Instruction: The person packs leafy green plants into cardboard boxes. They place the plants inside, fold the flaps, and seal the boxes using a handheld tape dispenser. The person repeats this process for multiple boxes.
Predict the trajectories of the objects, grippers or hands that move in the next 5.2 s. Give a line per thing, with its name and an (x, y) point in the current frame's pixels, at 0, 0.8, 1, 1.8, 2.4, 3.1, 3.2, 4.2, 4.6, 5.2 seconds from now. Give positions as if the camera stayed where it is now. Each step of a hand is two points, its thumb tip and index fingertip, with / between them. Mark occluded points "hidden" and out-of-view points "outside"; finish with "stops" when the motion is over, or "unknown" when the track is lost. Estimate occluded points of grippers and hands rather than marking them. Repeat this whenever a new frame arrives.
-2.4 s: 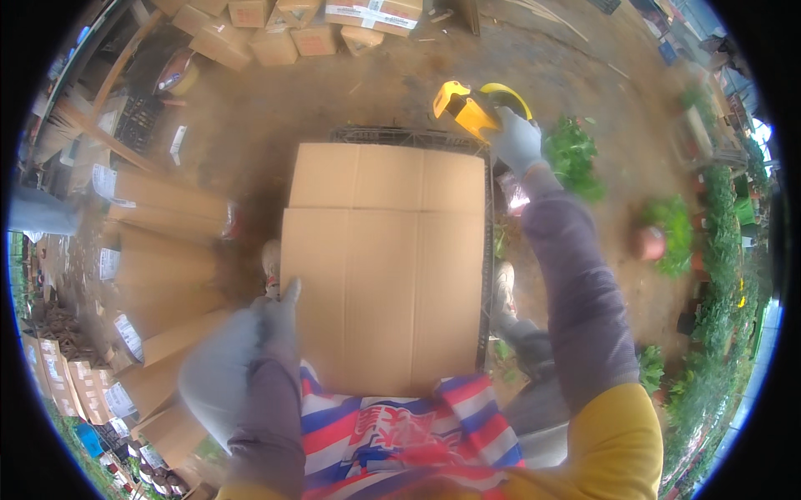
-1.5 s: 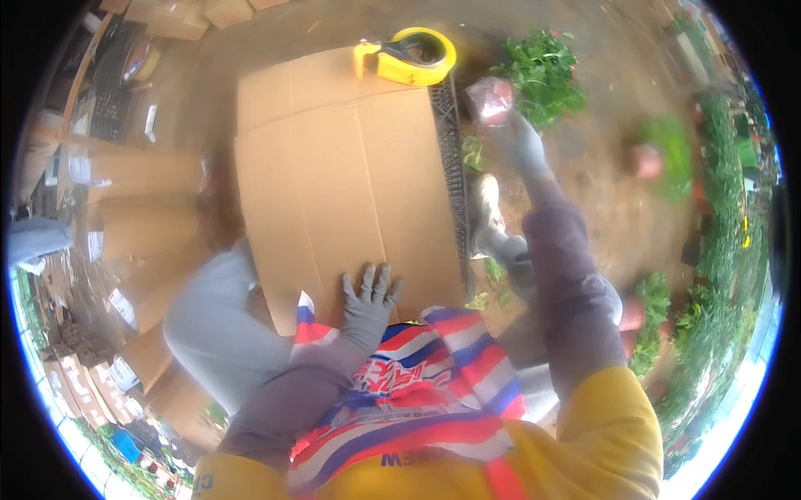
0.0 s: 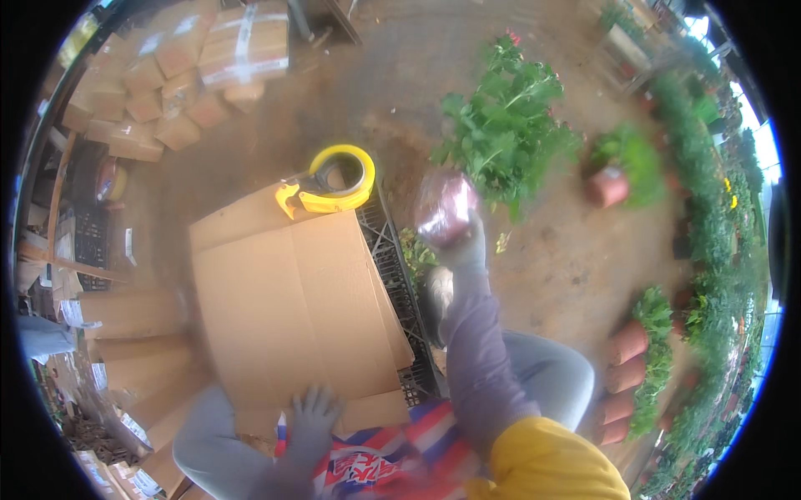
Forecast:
red-flowered plant in plastic-wrapped pot: (491, 147) (208, 358) (224, 372) (237, 359) (256, 367) (246, 391) (244, 398) (230, 335) (219, 332) (233, 338)
creased brown cardboard sheet: (298, 310) (284, 368) (284, 375) (283, 383) (282, 380) (281, 392) (281, 394) (257, 359) (245, 355) (251, 366)
left hand: (330, 426)/(340, 402) (309, 398)/(315, 385) (310, 401)/(314, 389) (345, 398)/(344, 398) (342, 392)/(339, 391) (344, 397)/(339, 394) (342, 396)/(339, 388) (321, 339)/(315, 330) (322, 352)/(317, 322) (318, 364)/(315, 336)
right hand: (458, 211)/(447, 197) (351, 350)/(346, 332) (354, 355)/(352, 334) (381, 371)/(371, 323) (395, 370)/(387, 324) (395, 387)/(380, 327) (395, 394)/(376, 334) (352, 326)/(358, 287) (352, 323)/(358, 280) (377, 359)/(374, 277)

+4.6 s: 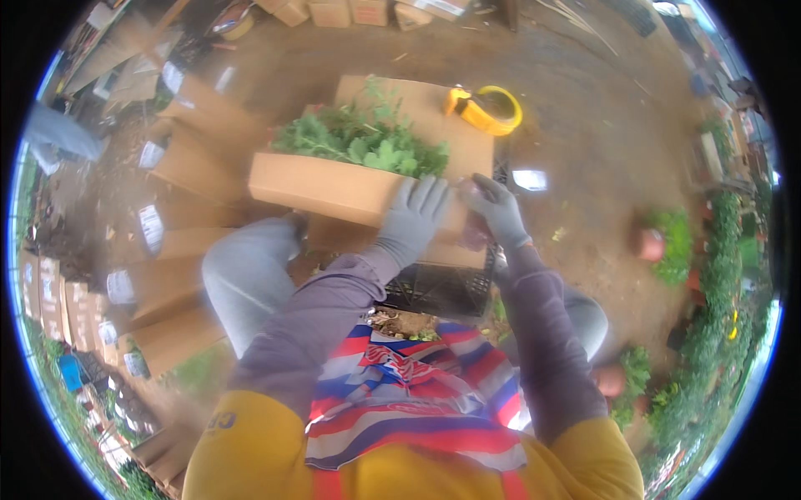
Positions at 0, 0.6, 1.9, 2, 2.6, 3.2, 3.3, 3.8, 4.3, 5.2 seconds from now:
yellow tape dispenser: (487, 110) (487, 110) (487, 110) (487, 110) (505, 122) (500, 193) (496, 245) (476, 277) (503, 102) (480, 121)
red-flowered plant in plastic-wrapped pot: (376, 145) (389, 154) (357, 147) (359, 145) (373, 141) stops
left hand: (426, 219)/(443, 190) (421, 226)/(440, 198) (450, 205)/(450, 177) (451, 208)/(451, 180) (443, 213)/(449, 183) (446, 209)/(448, 177) (447, 205)/(450, 174) (457, 202)/(450, 160) (479, 180)/(453, 177) (468, 172)/(457, 165)
right hand: (470, 204)/(481, 180) (470, 244)/(497, 183) (492, 215)/(497, 174) (496, 211)/(500, 175) (518, 132)/(521, 114) (501, 163)/(503, 164) (504, 219)/(511, 204) (480, 248)/(497, 234) (506, 126)/(507, 101) (500, 223)/(499, 222)

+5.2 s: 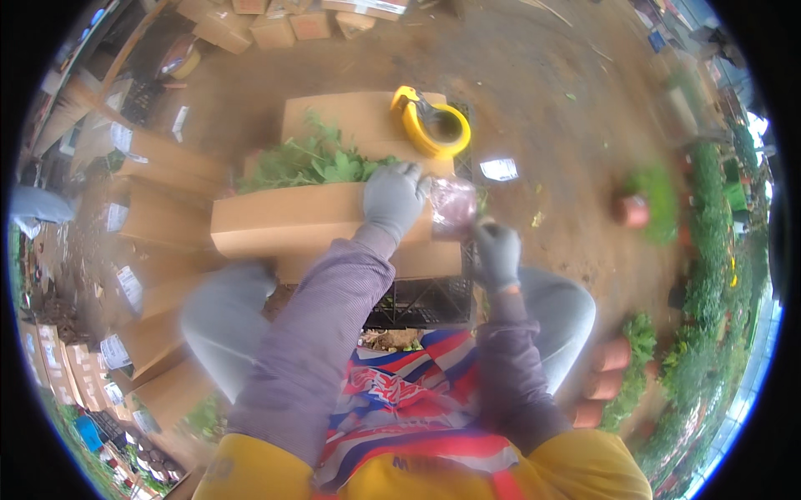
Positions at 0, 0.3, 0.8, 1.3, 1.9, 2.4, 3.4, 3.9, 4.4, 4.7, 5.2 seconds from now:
red-flowered plant in plastic-wrapped pot: (328, 165) (321, 166) (314, 171) (316, 184) (289, 207) (271, 207) (258, 209) hidden hidden hidden hidden
creased brown cardboard sheet: (323, 219) (317, 217) (311, 225) (310, 223) (309, 236) (335, 232) (316, 236) stops
left hand: (425, 181)/(413, 175) (408, 216)/(409, 185) (342, 256)/(345, 224) (333, 257)/(340, 229) (339, 248)/(347, 202) (346, 262)/(342, 194) (333, 259)/(328, 198) (313, 268)/(304, 204) (304, 262)/(298, 213) (303, 265)/(291, 212) (296, 280)/(276, 218)
right hand: (469, 226)/(469, 224) (428, 181)/(431, 180) (370, 183)/(366, 174) (382, 188)/(380, 188) (376, 189)/(379, 194) (381, 160)/(383, 146) (400, 246)/(378, 174) (401, 246)/(380, 177) (400, 245)/(381, 183) (400, 244)/(382, 186) (405, 246)/(387, 191)

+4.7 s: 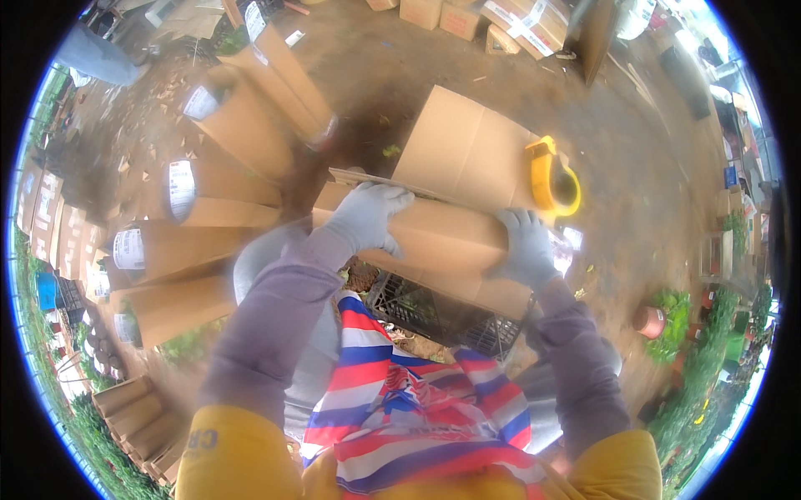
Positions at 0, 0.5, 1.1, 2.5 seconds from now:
yellow tape dispenser: (554, 180) (554, 180) (552, 168) (495, 320)
creased brown cardboard sheet: (423, 231) (421, 234) (432, 245) (434, 248)
left hand: (396, 252)/(408, 196) (383, 263)/(391, 194) (384, 273)/(389, 211) (391, 249)/(399, 210)
right hand: (492, 273)/(501, 215) (492, 275)/(502, 221) (543, 187)/(559, 175) (509, 286)/(498, 277)

